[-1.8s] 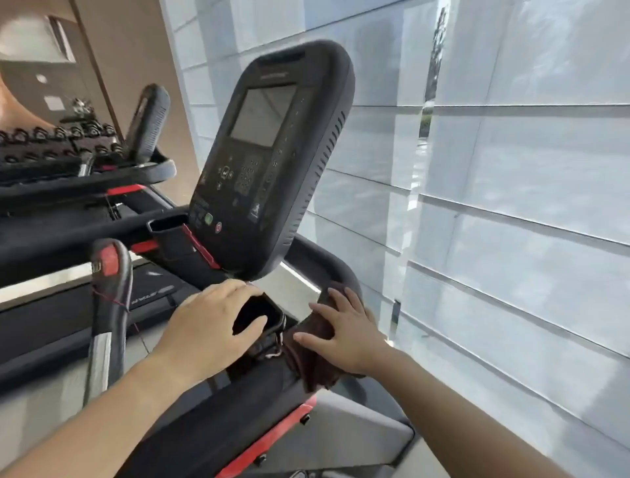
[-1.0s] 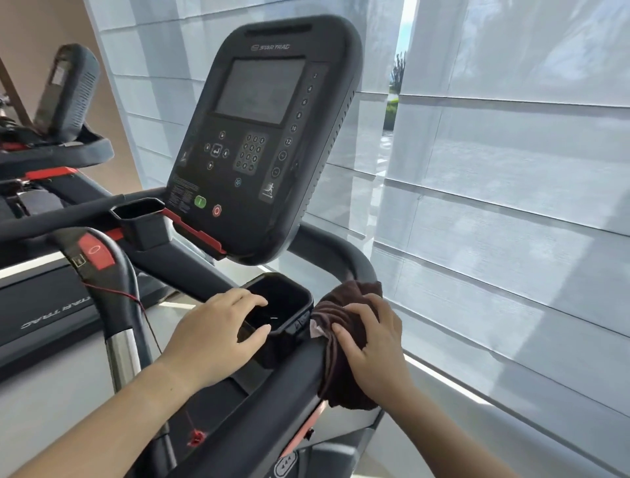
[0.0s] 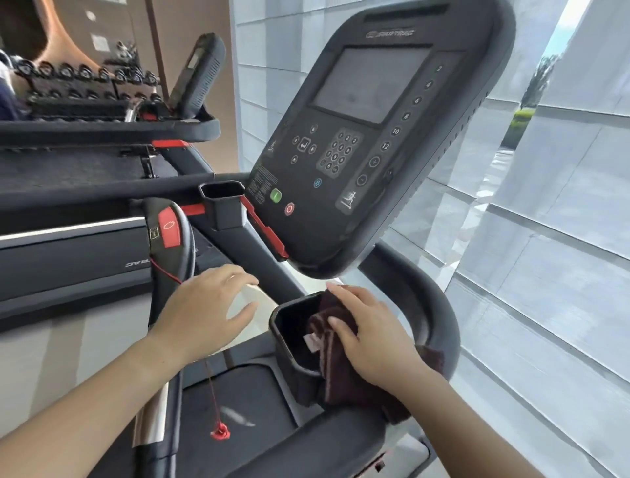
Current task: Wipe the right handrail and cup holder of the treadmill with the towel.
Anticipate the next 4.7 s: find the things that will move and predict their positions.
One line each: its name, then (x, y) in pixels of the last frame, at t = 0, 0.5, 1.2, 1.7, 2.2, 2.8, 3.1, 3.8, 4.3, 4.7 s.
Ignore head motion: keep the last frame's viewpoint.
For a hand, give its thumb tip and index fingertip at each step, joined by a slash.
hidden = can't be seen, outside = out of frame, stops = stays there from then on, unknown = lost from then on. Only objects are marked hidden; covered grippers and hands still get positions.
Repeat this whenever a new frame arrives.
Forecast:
dark brown towel: (345, 360) (346, 358) (286, 342) (282, 346) (338, 353) (333, 356) (336, 338) (339, 344) (274, 362) (274, 357)
left hand: (255, 303)/(256, 287) (255, 305)/(261, 293) (227, 283)/(238, 276) (228, 286)/(236, 283) (229, 288)/(242, 284) (238, 287)/(248, 283) (262, 294)/(270, 289) (260, 284)/(271, 282) (246, 273)/(256, 267) (246, 273)/(257, 269)
right hand: (331, 312)/(325, 279) (333, 319)/(342, 284) (274, 297)/(278, 269) (276, 312)/(274, 283) (340, 320)/(337, 296) (337, 321)/(335, 293) (337, 292)/(346, 275) (334, 312)/(339, 287) (270, 347)/(262, 298) (286, 340)/(277, 298)

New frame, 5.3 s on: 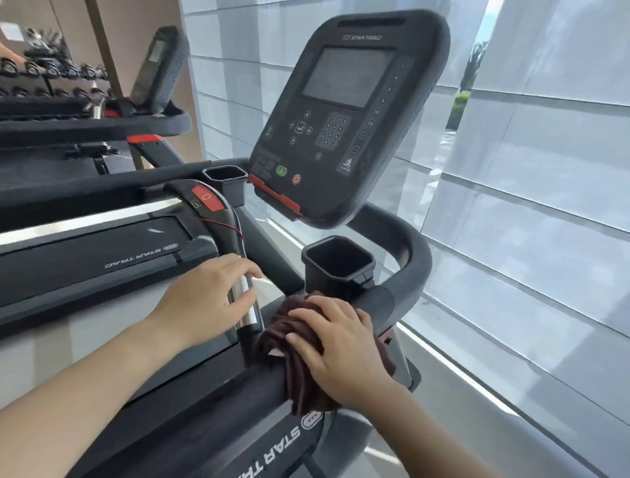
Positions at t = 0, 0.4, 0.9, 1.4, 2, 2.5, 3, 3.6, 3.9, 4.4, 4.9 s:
dark brown towel: (300, 350) (271, 378) (220, 429) outside outside outside outside outside outside outside outside
left hand: (256, 287)/(262, 279) (187, 407)/(196, 386) (111, 463)/(127, 434) outside outside outside outside outside outside outside outside
right hand: (289, 331)/(286, 313) (266, 351)/(272, 323) (212, 378)/(217, 354) (115, 433)/(136, 409) (129, 408)/(126, 394) outside/(98, 415) outside outside outside outside outside

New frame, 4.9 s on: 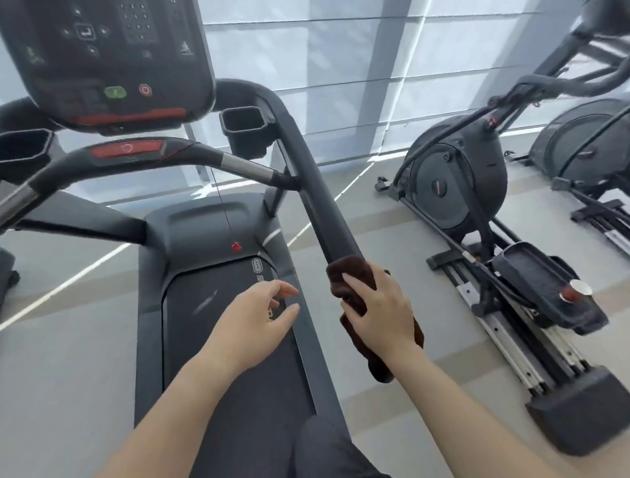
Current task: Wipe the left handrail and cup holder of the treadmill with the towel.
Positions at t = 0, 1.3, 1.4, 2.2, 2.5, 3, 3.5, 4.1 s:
dark brown towel: (358, 301) (252, 166) (243, 162) (222, 154) (193, 148) (121, 141) (113, 144) (43, 164)
left hand: (297, 303)/(300, 291) (174, 137)/(172, 148) (174, 140)/(171, 149) (142, 135)/(141, 147) (141, 135)/(143, 149) (63, 143)/(76, 166) (50, 156)/(59, 176) outside
right hand: (344, 302)/(344, 277) (248, 152)/(252, 148) (237, 150)/(242, 148) (220, 138)/(222, 138) (189, 135)/(192, 132) (102, 129)/(111, 131) (104, 135)/(111, 132) (16, 170)/(29, 165)

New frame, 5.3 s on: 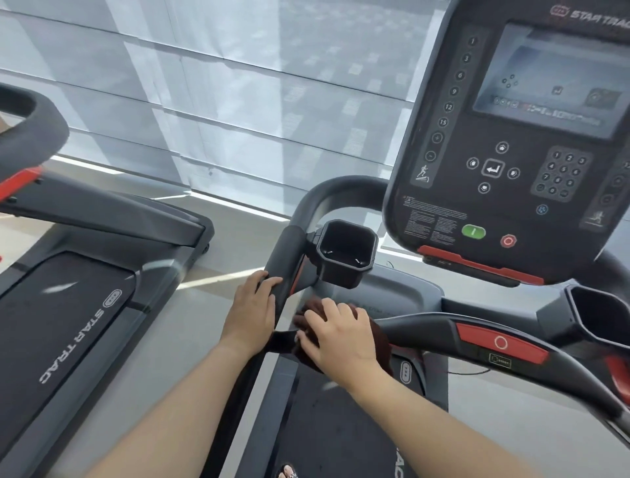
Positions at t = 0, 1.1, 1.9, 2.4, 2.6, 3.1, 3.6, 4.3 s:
dark brown towel: (337, 333) (403, 246) (354, 255) (355, 259) (353, 229) (337, 233) (333, 232) (339, 232)
left hand: (269, 296)/(278, 280) (299, 260)/(292, 233) (300, 241)/(291, 221) (301, 239)/(292, 220) (302, 239)/(293, 219) (301, 238)/(293, 217) (296, 235)/(288, 219) (284, 235)/(284, 229)
right hand: (304, 333)/(317, 328) (412, 200)/(407, 196) (345, 261)/(347, 253) (348, 272)/(348, 255) (348, 222)/(346, 210) (326, 221)/(324, 210) (319, 228)/(316, 220) (333, 228)/(328, 225)

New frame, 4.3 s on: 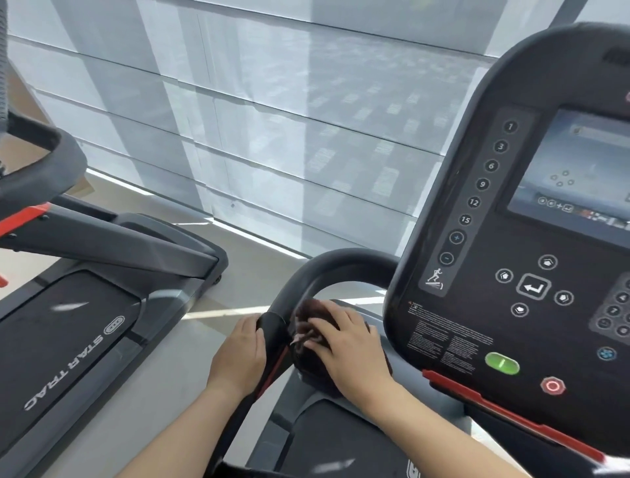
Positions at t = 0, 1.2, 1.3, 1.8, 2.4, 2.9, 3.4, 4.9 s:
dark brown towel: (320, 340) (333, 321) (330, 327) (302, 363) (341, 355) (319, 396) (226, 401) (199, 432)
left hand: (257, 327)/(262, 315) (259, 328)/(263, 315) (259, 328)/(263, 315) (257, 327)/(267, 317) (218, 390)/(230, 371) outside/(160, 458) outside/(160, 468) outside/(159, 468)
right hand: (309, 338)/(310, 324) (324, 314)/(326, 291) (321, 323)/(321, 300) (290, 380)/(290, 350) (332, 357)/(330, 326) (315, 399)/(315, 367) (217, 385)/(221, 360) (175, 432)/(181, 401)

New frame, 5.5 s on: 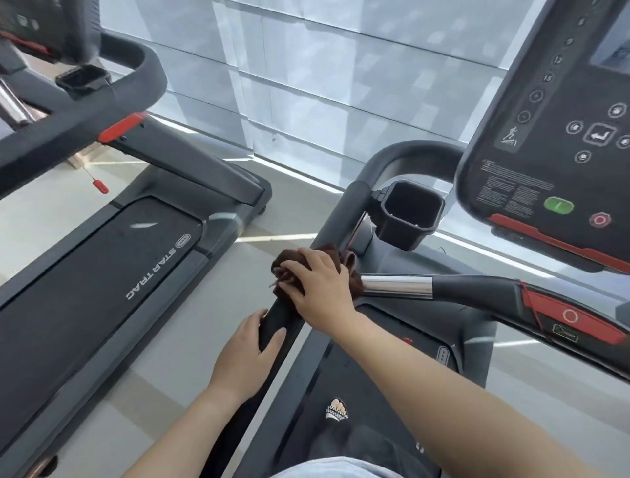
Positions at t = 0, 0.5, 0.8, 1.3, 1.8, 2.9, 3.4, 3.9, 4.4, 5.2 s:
dark brown towel: (310, 274) (304, 278) (305, 270) (296, 282) (242, 293) (239, 382) (219, 404) (189, 440) outside outside
left hand: (281, 325)/(270, 305) (281, 325)/(274, 310) (282, 322)/(273, 308) (247, 378)/(241, 350) (216, 434)/(212, 390) (191, 456)/(192, 433) (172, 475)/(180, 449) outside outside outside
right hand: (283, 279)/(285, 261) (285, 281)/(290, 260) (284, 272)/(288, 255) (270, 277)/(276, 266) (238, 259)/(249, 240) (209, 385)/(220, 366) (193, 407)/(206, 388) (160, 431)/(182, 388) outside outside

